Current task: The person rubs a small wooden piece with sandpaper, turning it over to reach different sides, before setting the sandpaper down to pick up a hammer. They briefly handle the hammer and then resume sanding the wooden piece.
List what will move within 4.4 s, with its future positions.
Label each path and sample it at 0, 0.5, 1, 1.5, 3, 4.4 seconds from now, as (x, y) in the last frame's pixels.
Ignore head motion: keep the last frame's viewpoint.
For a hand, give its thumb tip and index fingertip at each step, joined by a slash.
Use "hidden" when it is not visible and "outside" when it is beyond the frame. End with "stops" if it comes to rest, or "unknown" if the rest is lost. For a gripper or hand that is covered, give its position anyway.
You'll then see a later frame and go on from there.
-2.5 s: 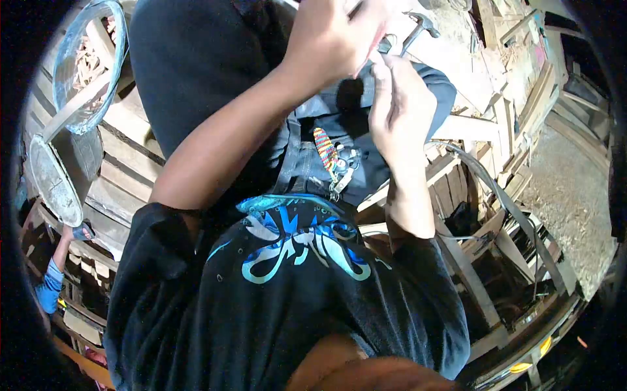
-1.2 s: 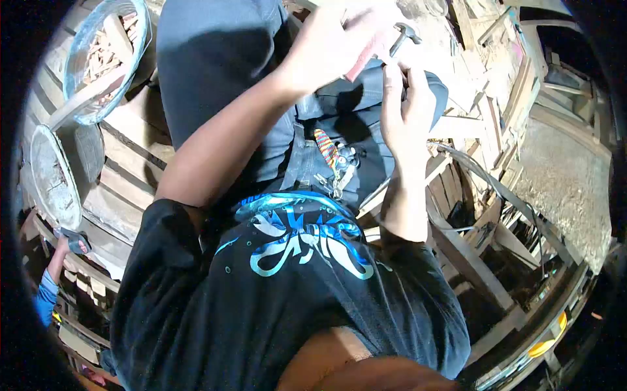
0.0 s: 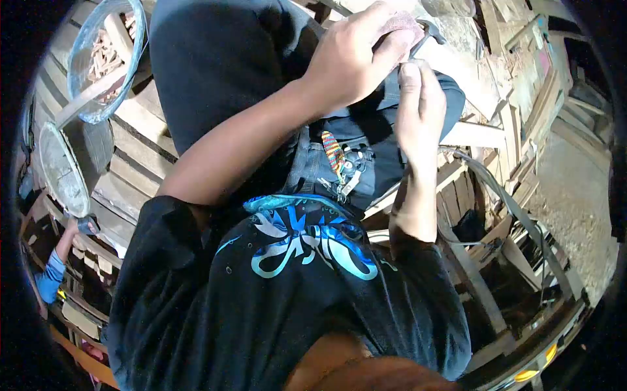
pink sandpaper sheet: (400, 25) (388, 15) (392, 21) (394, 28) (383, 21) (371, 13)
small wooden peg: (405, 60) (381, 67) (393, 58) hidden (382, 61) (395, 68)
left hand: (411, 23)/(407, 23) (397, 16)/(398, 18) (402, 22)/(401, 26) (406, 20)/(405, 25) (394, 3)/(393, 11) (383, 1)/(384, 6)
right hand: (406, 66)/(399, 74) (394, 71)/(385, 70) (395, 70)/(388, 70) (394, 68)/(392, 76) (389, 72)/(381, 73) (399, 79)/(387, 88)

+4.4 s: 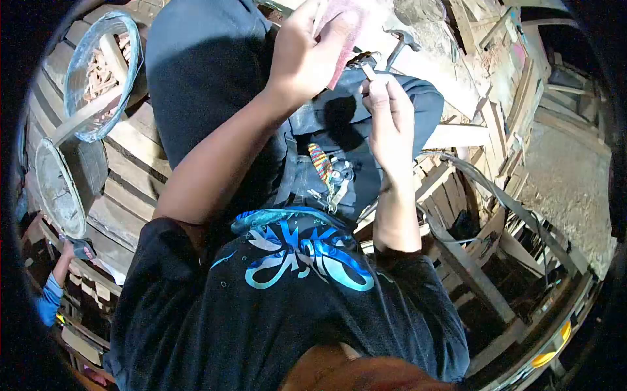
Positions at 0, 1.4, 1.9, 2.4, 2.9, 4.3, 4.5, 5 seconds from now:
pink sandpaper sheet: (343, 25) (361, 28) (367, 39) (378, 49) (377, 44) (361, 39) (369, 53) (360, 27)
small wooden peg: (369, 73) (366, 73) (370, 78) hidden hidden (382, 74) (388, 82) (371, 74)
left hand: (353, 14)/(355, 18) (377, 47)/(367, 30) (385, 44)/(383, 31) (383, 54)/(374, 36) (386, 54)/(381, 43) (382, 39)/(378, 39) (383, 70)/(381, 57) (375, 44)/(371, 26)
right hand: (374, 83)/(365, 94) (373, 83)/(365, 104) (374, 85)/(366, 102) (376, 88)/(366, 108) (374, 83)/(369, 103) (385, 91)/(383, 91) (389, 94)/(389, 91) (379, 87)/(371, 110)

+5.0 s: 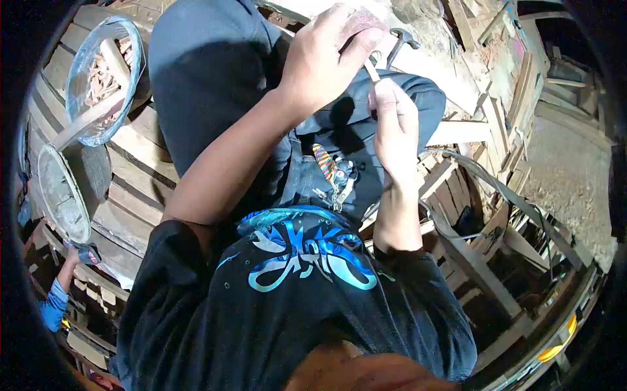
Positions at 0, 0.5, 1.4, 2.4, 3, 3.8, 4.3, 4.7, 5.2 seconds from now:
pink sandpaper sheet: (361, 26) (376, 42) (368, 27) (385, 48) (370, 33) (383, 50) (375, 48) (379, 45) (374, 34)
left hand: (376, 43)/(371, 25) (384, 51)/(379, 42) (374, 42)/(369, 32) (393, 57)/(389, 44) (388, 45)/(385, 31) (384, 57)/(381, 41) (384, 54)/(381, 40) (386, 58)/(387, 47) (390, 41)/(386, 33)

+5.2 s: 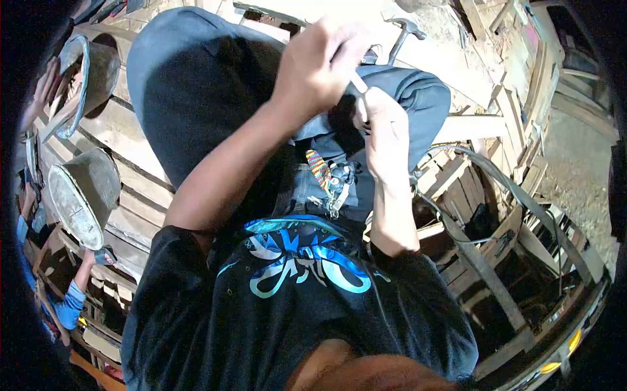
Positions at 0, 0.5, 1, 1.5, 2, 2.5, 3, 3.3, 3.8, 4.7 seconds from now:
pink sandpaper sheet: (349, 35) (315, 34) (345, 101) (353, 89) (401, 85) (413, 80) (416, 83) (416, 85) (416, 85) (423, 93)
small wooden peg: (359, 83) (375, 82) (383, 90) (383, 71) (368, 68) (388, 77) (390, 77) (392, 77) (388, 89) (398, 97)
left hand: (368, 41)/(364, 31) (320, 31)/(312, 31) (378, 80)/(383, 83) (366, 66)/(367, 59) (371, 77)/(378, 64) (377, 85)/(380, 69) (370, 109)/(379, 102) (371, 94)/(381, 80) (374, 103)/(384, 90) (375, 108)/(383, 101)
right hand: (372, 96)/(362, 122) (380, 100)/(371, 117) (390, 100)/(395, 89) (343, 103)/(349, 68) (429, 74)/(414, 57) (440, 68)/(419, 42) (442, 84)/(422, 59) (436, 80)/(415, 57) (443, 85)/(420, 58) (443, 90)/(425, 63)

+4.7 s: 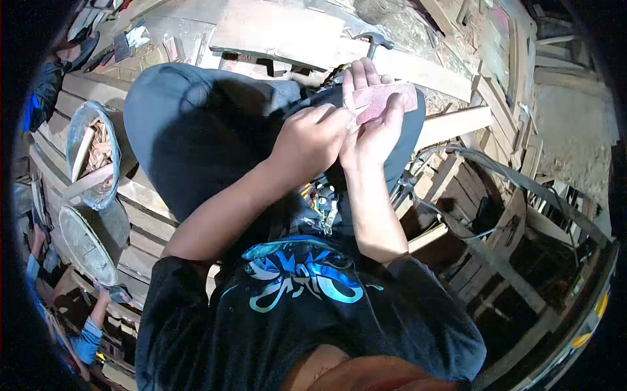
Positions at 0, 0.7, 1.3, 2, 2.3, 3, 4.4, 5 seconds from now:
pink sandpaper sheet: (382, 101) (374, 102) (367, 100) (374, 100) (380, 101) (377, 92) (396, 107) (383, 93)
small wooden peg: (359, 110) hidden hidden hidden hidden (321, 83) (351, 113) (351, 102)
left hand: (340, 125)/(345, 117) (334, 114)/(338, 107) (330, 112)/(336, 105) (339, 119)/(341, 113) (334, 124)/(340, 116) (309, 84)/(313, 70) (342, 127)/(355, 98) (337, 121)/(354, 99)
right hand: (400, 93)/(378, 72) (395, 93)/(370, 72) (395, 91)/(369, 67) (396, 91)/(371, 64) (405, 92)/(383, 70) (336, 92)/(347, 76) (395, 95)/(375, 80) (390, 85)/(364, 73)

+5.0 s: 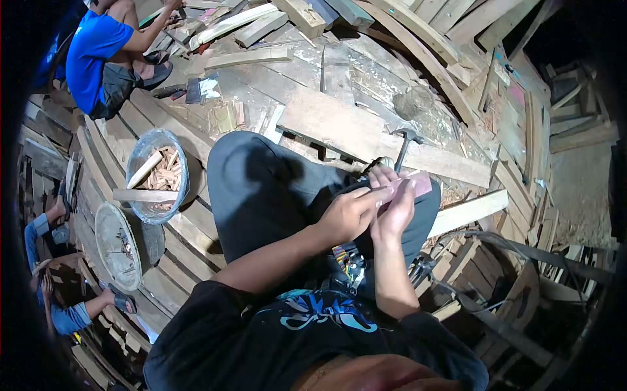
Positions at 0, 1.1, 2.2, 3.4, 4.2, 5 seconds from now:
small wooden peg: (386, 193) (388, 199) hidden hidden (385, 192) (389, 205)
left hand: (375, 206)/(388, 191) (380, 214)/(395, 198) (374, 209)/(389, 195) (381, 210)/(395, 193) (373, 211)/(385, 198) (370, 222)/(390, 208)
right hand: (414, 181)/(397, 171) (419, 190)/(406, 180) (419, 181)/(405, 171) (418, 185)/(405, 176) (413, 178)/(400, 171) (422, 191)/(409, 181)

